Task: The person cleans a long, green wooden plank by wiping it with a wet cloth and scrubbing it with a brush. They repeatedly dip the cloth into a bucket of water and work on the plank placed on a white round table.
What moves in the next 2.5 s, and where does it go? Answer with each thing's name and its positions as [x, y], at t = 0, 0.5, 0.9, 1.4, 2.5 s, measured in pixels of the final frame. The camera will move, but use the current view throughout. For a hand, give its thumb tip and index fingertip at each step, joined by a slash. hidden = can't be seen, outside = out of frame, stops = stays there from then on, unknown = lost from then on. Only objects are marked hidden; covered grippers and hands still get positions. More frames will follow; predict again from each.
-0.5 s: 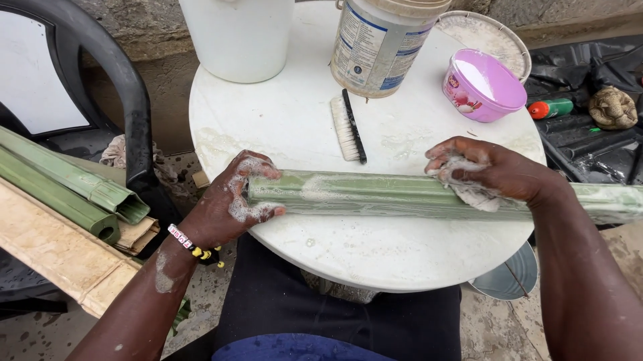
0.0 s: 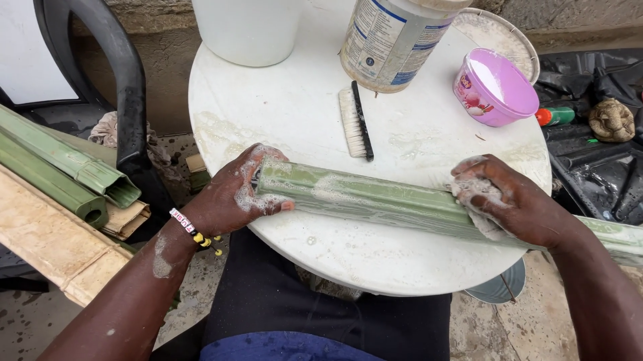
long green plank: [447, 214] [442, 209] [433, 209] [437, 212] [435, 215]
soapy white cloth: [478, 201] [380, 192] [344, 190] [313, 185] [294, 176]
right hand: [468, 195]/[456, 184] [366, 198]/[362, 184] [330, 191]/[330, 174] [305, 193]/[296, 171] [290, 159]/[298, 153]

